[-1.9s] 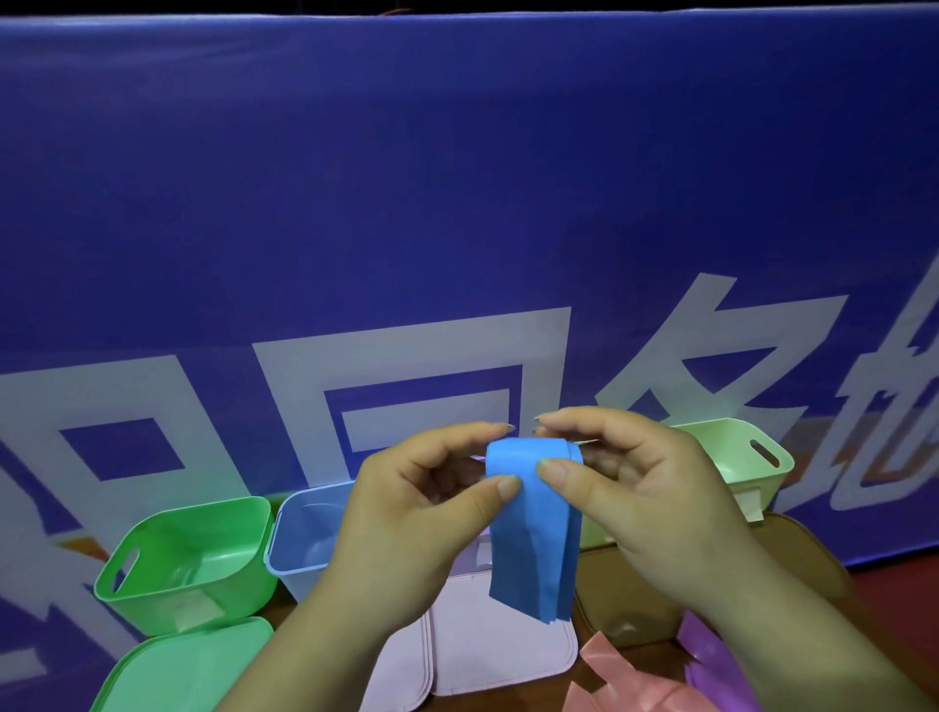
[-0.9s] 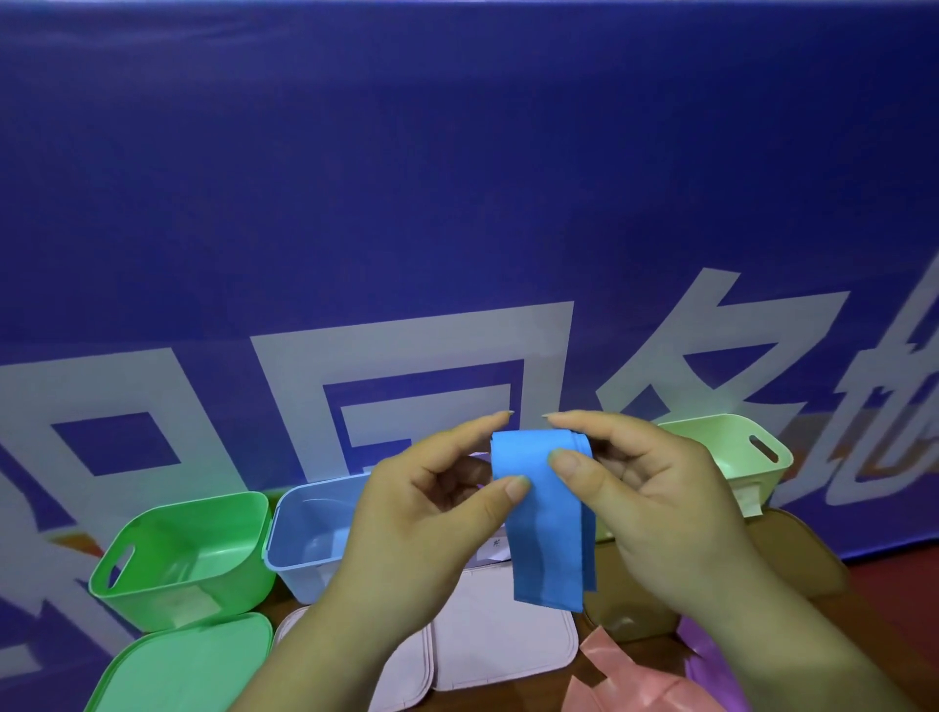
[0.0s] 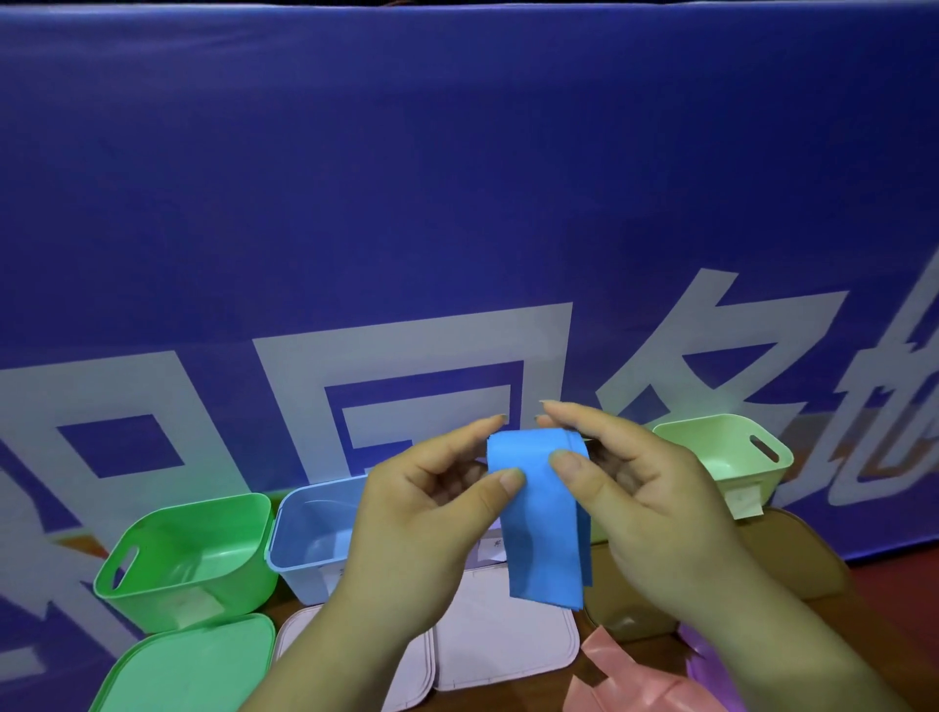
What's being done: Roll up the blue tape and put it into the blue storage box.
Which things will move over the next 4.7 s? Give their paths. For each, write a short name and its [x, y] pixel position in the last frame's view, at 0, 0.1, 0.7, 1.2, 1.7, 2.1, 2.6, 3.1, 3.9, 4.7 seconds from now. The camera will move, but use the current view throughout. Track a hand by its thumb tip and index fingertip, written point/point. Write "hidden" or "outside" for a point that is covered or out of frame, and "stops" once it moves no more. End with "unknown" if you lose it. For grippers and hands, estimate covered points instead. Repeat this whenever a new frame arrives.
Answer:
blue tape bundle: [543, 517] [543, 516] [554, 512] [564, 521] [556, 514] [559, 514] [563, 517] [560, 502] [563, 496] [560, 491]
left hand: [510, 485]/[502, 425] [505, 476]/[499, 423] [521, 480]/[512, 414] [541, 496]/[528, 431] [537, 498]/[523, 443] [535, 496]/[530, 440] [536, 510]/[530, 437] [539, 499]/[525, 435] [544, 489]/[529, 426] [542, 504]/[527, 444]
right hand: [556, 453]/[541, 408] [554, 469]/[542, 409] [566, 480]/[553, 416] [568, 460]/[559, 432] [567, 509]/[564, 442] [568, 507]/[567, 444] [565, 495]/[568, 447] [577, 501]/[573, 427] [581, 476]/[568, 432] [582, 489]/[569, 431]

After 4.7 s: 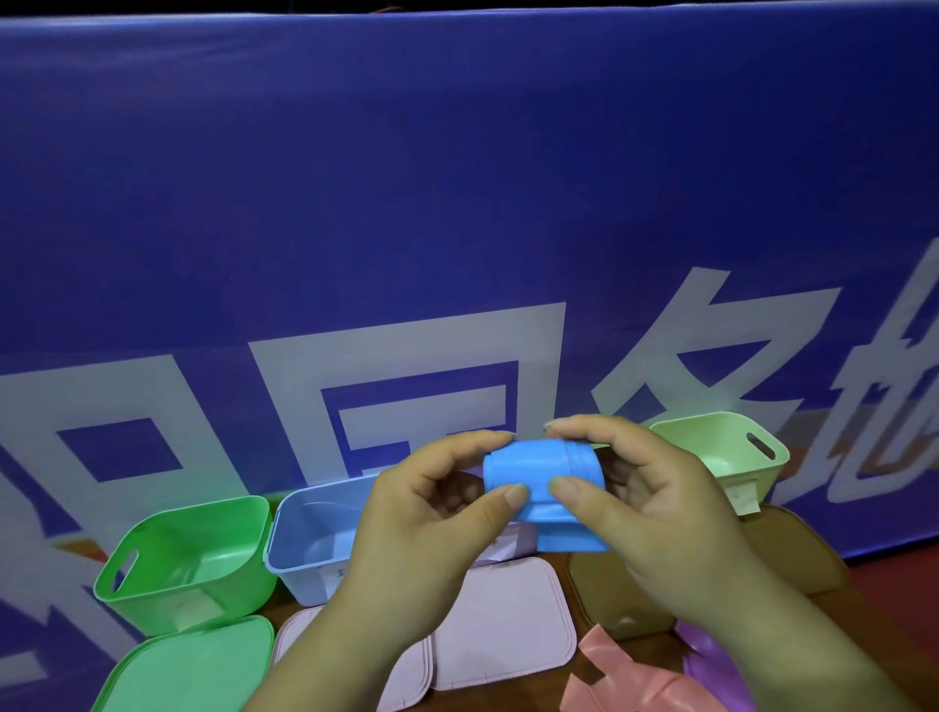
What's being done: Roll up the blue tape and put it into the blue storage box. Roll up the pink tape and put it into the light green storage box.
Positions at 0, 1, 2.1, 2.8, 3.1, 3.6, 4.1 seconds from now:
blue tape bundle: [543, 486] [556, 498] [557, 538] [401, 550] [376, 533] [394, 552] [352, 541]
left hand: [525, 499]/[512, 441] [535, 514]/[535, 456] [557, 555]/[545, 511] [394, 546]/[385, 527] [370, 519]/[366, 512] [390, 546]/[387, 537] [400, 555]/[391, 531]
right hand: [564, 484]/[552, 427] [587, 474]/[558, 449] [581, 530]/[574, 511] [439, 549]/[435, 530] [427, 543]/[433, 512] [432, 545]/[437, 525] [466, 562]/[473, 536]

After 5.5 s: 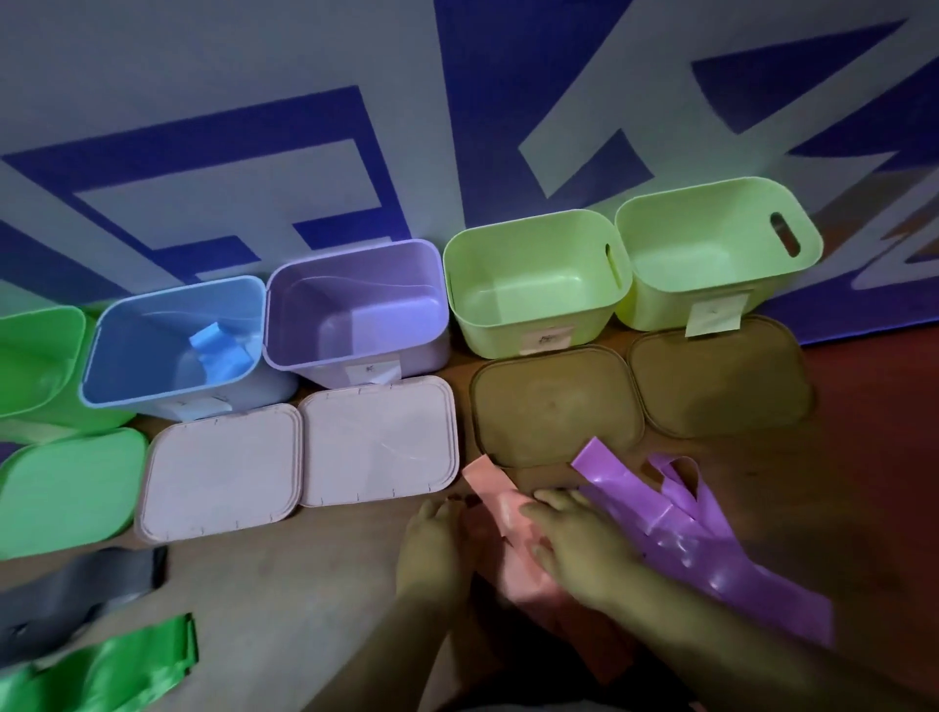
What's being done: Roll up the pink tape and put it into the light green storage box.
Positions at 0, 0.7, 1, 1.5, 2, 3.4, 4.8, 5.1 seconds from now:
pink tape strip: [531, 587] [508, 552] [402, 562] [123, 704] outside [275, 544] outside outside
pink tape strip: [494, 489] [494, 489] hidden hidden hidden [502, 524] outside outside
left hand: [479, 532]/[467, 515] [449, 515]/[447, 497] [373, 530]/[368, 520] [185, 622]/[142, 603] [23, 687]/[8, 663] [303, 494]/[292, 501] outside outside
right hand: [535, 547]/[520, 511] [498, 515]/[481, 466] [422, 551]/[405, 523] [206, 607]/[191, 607] [97, 671]/[60, 695] [471, 467]/[472, 467] outside outside

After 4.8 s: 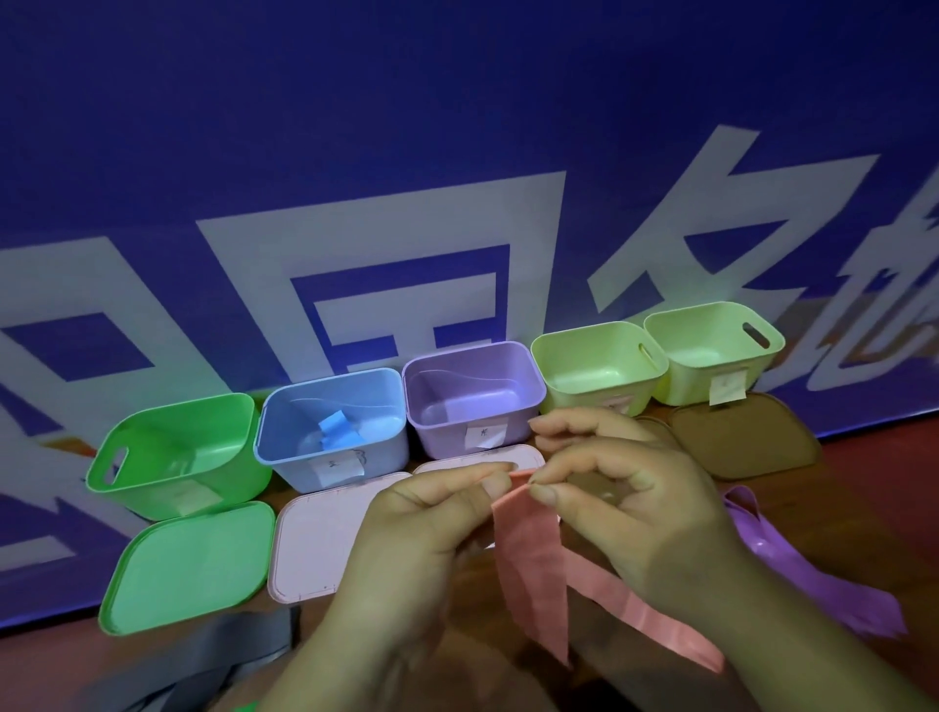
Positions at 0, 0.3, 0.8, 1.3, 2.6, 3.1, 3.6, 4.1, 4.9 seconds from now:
pink tape strip: [528, 555] [519, 543] [532, 550] [488, 538] [468, 520] [482, 506] [521, 528] stops
pink tape strip: [534, 564] [519, 543] [532, 554] [488, 538] [468, 520] [482, 506] hidden hidden hidden
pink tape strip: [640, 614] [640, 614] [640, 614] [640, 614] [613, 598] [532, 537] [522, 555] [523, 529] [520, 527]
left hand: [512, 492]/[526, 473] [507, 494]/[529, 475] [508, 507]/[519, 483] [485, 511]/[492, 503] [461, 503]/[466, 495] [464, 474]/[471, 460] [502, 462]/[516, 442] [514, 472]/[524, 445] [489, 458]/[501, 448]
right hand: [538, 490]/[533, 484] [537, 483]/[537, 481] [539, 482]/[538, 467] [537, 492]/[536, 480] [551, 547]/[554, 541] [546, 505]/[544, 500] [535, 470]/[544, 469] [543, 455]/[556, 453] [532, 453]/[545, 444]

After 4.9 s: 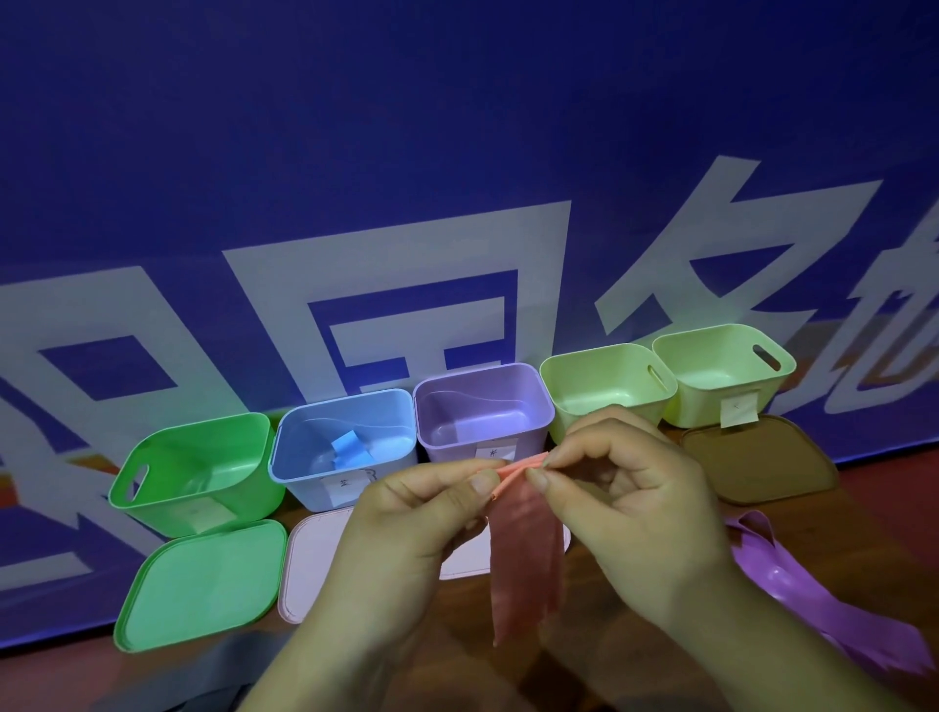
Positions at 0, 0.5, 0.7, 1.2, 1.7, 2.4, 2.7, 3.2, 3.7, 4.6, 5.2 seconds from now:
pink tape strip: [524, 543] [517, 536] [505, 533] [550, 502] [660, 488] [752, 413] [740, 384] [761, 387] [755, 383] [795, 401] [837, 427]
pink tape strip: [524, 546] [517, 537] [505, 536] [558, 509] [697, 489] [810, 398] [786, 366] [807, 367] [803, 365] [859, 388] [916, 417]
left hand: [492, 476]/[505, 468] [488, 470]/[505, 445] [482, 446]/[478, 417] [512, 408]/[538, 388] [619, 383]/[646, 343] [679, 328]/[707, 307] [671, 325]/[699, 305] [688, 313]/[702, 302] [696, 314]/[709, 302] [755, 346]/[771, 305] [795, 338]/[803, 323]
right hand: [534, 472]/[545, 463] [520, 457]/[525, 433] [515, 433]/[515, 417] [545, 392]/[546, 367] [651, 364]/[657, 338] [729, 313]/[730, 300] [715, 304]/[716, 296] [729, 311]/[724, 293] [733, 321]/[737, 300] [769, 324]/[772, 304] [806, 311]/[807, 319]

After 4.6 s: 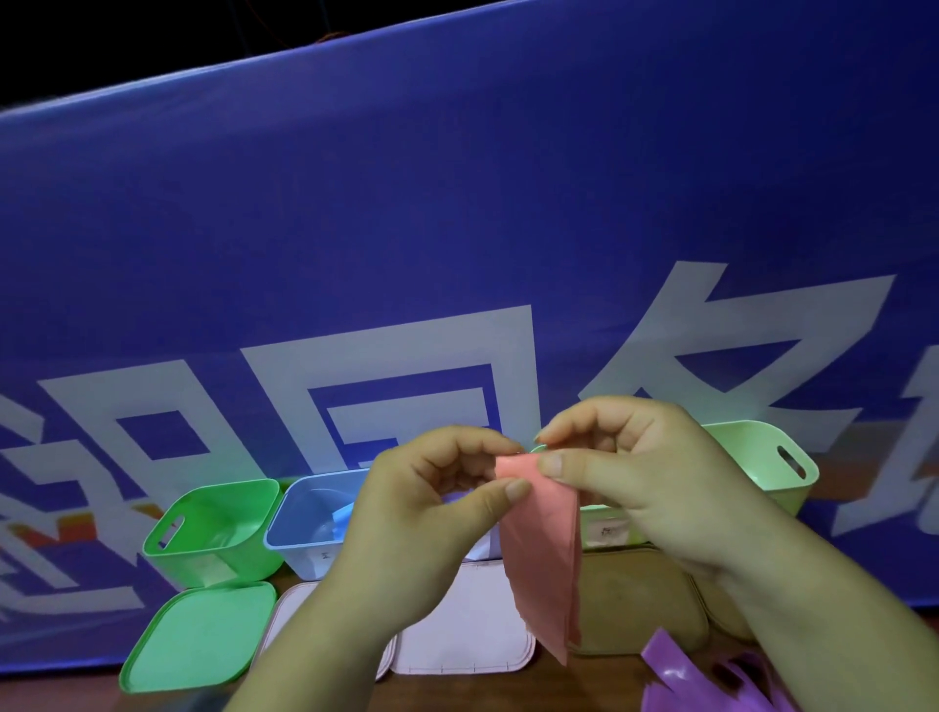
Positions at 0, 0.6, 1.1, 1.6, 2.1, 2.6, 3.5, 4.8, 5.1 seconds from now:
pink tape strip: [543, 546] [562, 579] [580, 587] [590, 549] [590, 546] [580, 551] [579, 545] [577, 548] [584, 544]
pink tape strip: [543, 546] [562, 579] [580, 587] [590, 549] [590, 546] [580, 551] [579, 545] [577, 548] [584, 544]
left hand: [522, 485]/[524, 450] [534, 485]/[542, 471] [538, 478]/[549, 460] [549, 461]/[556, 445] [561, 477]/[559, 440] [561, 467]/[560, 434] [547, 459]/[555, 440] [552, 480]/[548, 443] [545, 477]/[541, 440]
right hand: [539, 465]/[537, 447] [558, 458]/[551, 467] [571, 454]/[565, 460] [579, 472]/[578, 445] [589, 457]/[586, 435] [586, 434]/[576, 447] [577, 468]/[577, 439] [579, 457]/[576, 448] [569, 489]/[573, 443]

